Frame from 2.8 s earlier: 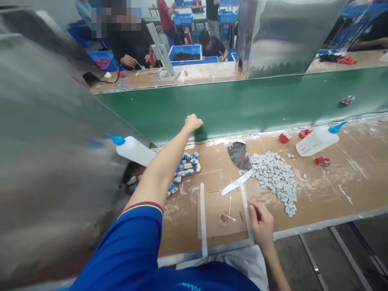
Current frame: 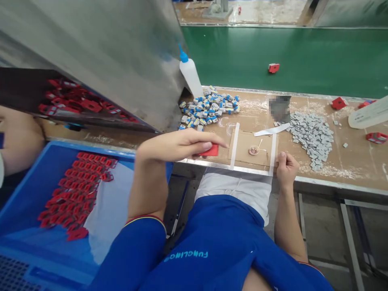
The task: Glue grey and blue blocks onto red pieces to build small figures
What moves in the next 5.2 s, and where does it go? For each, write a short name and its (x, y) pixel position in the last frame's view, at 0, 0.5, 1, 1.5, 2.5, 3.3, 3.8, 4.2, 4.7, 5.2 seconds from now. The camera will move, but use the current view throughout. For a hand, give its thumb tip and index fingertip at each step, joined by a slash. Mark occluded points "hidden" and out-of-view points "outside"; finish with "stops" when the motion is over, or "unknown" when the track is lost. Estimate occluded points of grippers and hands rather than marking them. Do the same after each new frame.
red toy body piece: (209, 150) (238, 143) (229, 152) (231, 151) (237, 151) stops
cotton swab: (259, 151) (259, 151) (259, 151) (261, 151) (261, 147) (265, 148) (251, 151) (250, 152) (249, 153) (261, 149)
left hand: (217, 133)/(226, 126) (240, 147)/(243, 139) (229, 145)/(232, 144) (237, 158)/(231, 149) (239, 161)/(237, 146) (240, 162)/(238, 147) stops
right hand: (282, 153)/(277, 165) (280, 152)/(279, 167) (277, 151)/(277, 167) (264, 156)/(269, 152) (259, 146)/(258, 148) (271, 146)/(272, 151) (252, 151)/(252, 153) (249, 151)/(249, 153) (248, 152)/(248, 155) (264, 148)/(264, 149)

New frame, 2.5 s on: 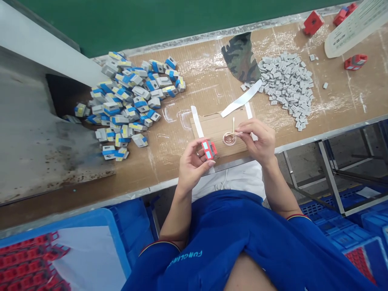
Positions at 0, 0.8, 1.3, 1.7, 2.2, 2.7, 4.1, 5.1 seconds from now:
red toy body piece: (209, 150) (210, 151) (213, 152) (213, 152) (213, 152) (212, 151) (213, 155) (219, 160)
cotton swab: (238, 133) (243, 133) (227, 149) (225, 149) (225, 150) (238, 137) stops
left hand: (217, 163)/(206, 142) (219, 162)/(208, 142) (220, 163)/(212, 143) (220, 164)/(212, 144) (221, 163)/(213, 144) (218, 163)/(211, 143) (221, 167)/(212, 148) (224, 168)/(219, 151)
right hand: (235, 133)/(234, 136) (250, 129)/(253, 133) (228, 149)/(229, 152) (224, 149)/(225, 153) (224, 150)/(225, 155) (243, 136)/(243, 138) (275, 108)/(268, 106) (227, 161)/(229, 159)

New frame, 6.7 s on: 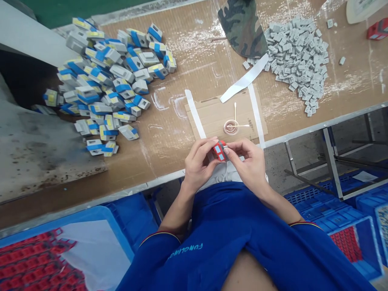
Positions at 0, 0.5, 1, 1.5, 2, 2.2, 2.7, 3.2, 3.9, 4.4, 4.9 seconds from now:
red toy body piece: (220, 151) (221, 153) (219, 154) (222, 158) (224, 159) (223, 154) (219, 154) (217, 155) stops
small flat grey block: (226, 148) (227, 150) (224, 149) (228, 157) (230, 159) (229, 157) hidden hidden hidden hidden hidden
left hand: (225, 161)/(218, 141) (226, 162)/(220, 142) (224, 162)/(219, 141) (224, 167)/(223, 146) (224, 166)/(228, 149) (224, 170)/(223, 144) (223, 165)/(223, 146) (222, 164)/(220, 147) (221, 165)/(220, 147) (222, 165)/(220, 145) (220, 166)/(218, 148)
right hand: (223, 149)/(224, 150) (223, 151)/(229, 153) (222, 150)/(223, 157) (225, 163)/(232, 162) (223, 163)/(232, 164) (227, 158)/(231, 163) (224, 158)/(228, 163) (224, 156)/(228, 165) (224, 157)/(230, 167) (224, 160)/(230, 166) (223, 160)/(228, 166)

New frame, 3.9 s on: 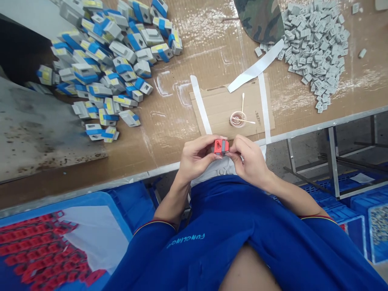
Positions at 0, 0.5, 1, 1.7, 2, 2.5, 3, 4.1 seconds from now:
red toy body piece: (221, 147) (223, 145) (221, 145) (226, 150) (227, 148) (226, 147) (227, 142) (228, 141)
cotton swab: (246, 121) (246, 121) (246, 121) (246, 121) (246, 121) (246, 121) (246, 119) (251, 114)
small flat grey block: hidden hidden hidden (229, 144) (232, 143) (231, 141) (230, 136) (230, 134)
left hand: (225, 158)/(225, 140) (226, 158)/(225, 137) (225, 159)/(223, 140) (229, 162)/(228, 139) (231, 158)/(232, 137) (229, 156)/(232, 137) (230, 152)/(230, 133) (231, 151)/(230, 133)
right hand: (228, 150)/(234, 160) (228, 153)/(235, 159) (227, 153)/(232, 160) (230, 159)/(227, 154) (232, 154)/(230, 157) (232, 153)/(232, 154) (247, 122)/(243, 119) (256, 109)/(260, 115)

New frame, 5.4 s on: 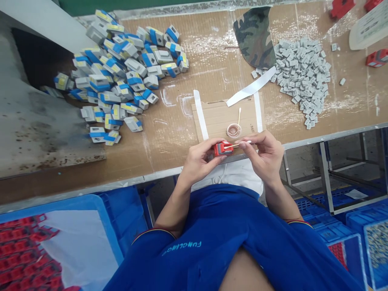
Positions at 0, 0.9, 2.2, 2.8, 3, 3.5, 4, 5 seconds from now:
cotton swab: (237, 145) (237, 147) (239, 150) (239, 154) (237, 151) (253, 135) (234, 151) (243, 132)
right hand: (238, 144)/(242, 144) (238, 149)/(240, 151) (238, 152)/(239, 158) (237, 156)/(240, 162) (237, 155)/(239, 159) (260, 135)/(262, 136) (236, 152)/(237, 151) (243, 133)/(242, 132)

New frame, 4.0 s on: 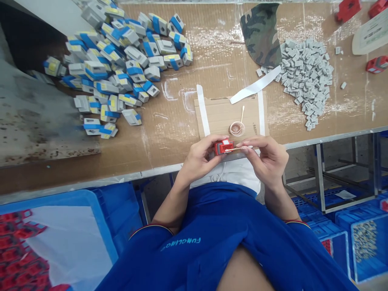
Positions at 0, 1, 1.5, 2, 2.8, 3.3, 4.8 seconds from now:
red toy body piece: (224, 147) (223, 148) (193, 159) (154, 172) (191, 166) (205, 151) (206, 171)
cotton swab: (238, 149) (246, 131) (242, 129) (239, 126) (239, 126) (239, 126) hidden
small flat grey block: (226, 142) (225, 142) (197, 152) (157, 165) hidden hidden hidden
grey, blue and yellow head block: (152, 89) (152, 89) (152, 89) (160, 91) (214, 166) (218, 153) (207, 154)
left hand: (225, 156)/(227, 140) (225, 157)/(227, 140) (195, 170)/(195, 150) (157, 184)/(157, 160) (195, 181)/(197, 152) (211, 164)/(211, 139) (216, 175)/(206, 141)
right hand: (239, 150)/(241, 149) (247, 131)/(245, 130) (202, 125)/(197, 120) (162, 96)/(154, 94) (216, 174)/(211, 153) (218, 159)/(217, 149) (218, 178)/(210, 148)

